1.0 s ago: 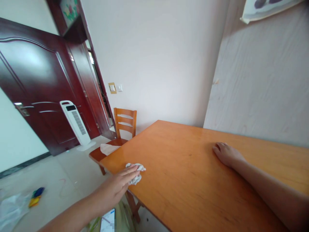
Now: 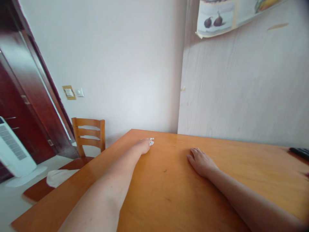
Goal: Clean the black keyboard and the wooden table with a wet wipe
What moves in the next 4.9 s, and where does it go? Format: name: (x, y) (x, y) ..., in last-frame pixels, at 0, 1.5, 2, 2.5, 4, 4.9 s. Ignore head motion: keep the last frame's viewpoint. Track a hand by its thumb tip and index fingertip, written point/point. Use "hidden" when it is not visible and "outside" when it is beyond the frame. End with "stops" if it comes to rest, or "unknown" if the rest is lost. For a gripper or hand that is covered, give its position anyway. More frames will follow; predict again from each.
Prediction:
crumpled grey-white wet wipe: (151, 142) (162, 151) (161, 216) outside outside outside
left hand: (155, 146)/(156, 143) (167, 161)/(167, 157) outside/(171, 221) outside (97, 213)/(109, 194) (125, 205)/(121, 193)
right hand: (189, 155)/(190, 153) (190, 155)/(192, 152) (196, 156)/(193, 146) (209, 186)/(204, 169) outside outside

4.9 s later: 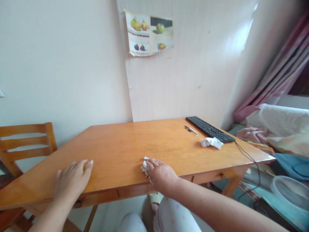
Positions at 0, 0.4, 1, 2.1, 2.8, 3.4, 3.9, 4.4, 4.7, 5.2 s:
crumpled grey-white wet wipe: (146, 168) (185, 157) (184, 149) hidden (175, 148) (180, 147) stops
crumpled white tissue: (212, 142) (212, 142) (212, 142) (212, 142) (212, 142) (202, 138) (197, 129) (176, 126) stops
left hand: (91, 163)/(87, 163) (137, 153)/(135, 150) (163, 136)/(162, 135) (158, 143)/(158, 143) (158, 143)/(157, 143) (158, 142)/(157, 141) (157, 142)/(157, 142) (158, 142)/(158, 143) stops
right hand: (150, 176)/(145, 163) (191, 161)/(183, 153) (191, 152)/(182, 145) unknown

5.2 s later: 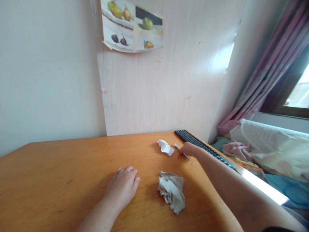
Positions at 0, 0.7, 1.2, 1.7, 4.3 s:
small black brush and white cleaning stick: (182, 151) (168, 142) (165, 143) (165, 147) (165, 147)
left hand: (138, 177)/(137, 179) (137, 177)/(137, 179) (138, 177)/(137, 179) (138, 178)/(136, 181) (138, 179)/(136, 172)
right hand: (179, 149)/(182, 149) (168, 145)/(171, 148) (165, 145)/(167, 143) (166, 148)/(167, 147) unknown

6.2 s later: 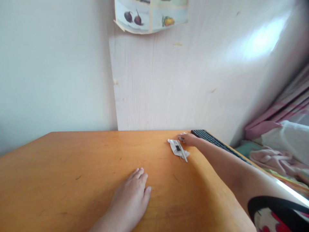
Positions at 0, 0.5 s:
crumpled grey-white wet wipe: (182, 138) (199, 162)
right hand: (181, 143)/(181, 139) (204, 168)/(193, 158)

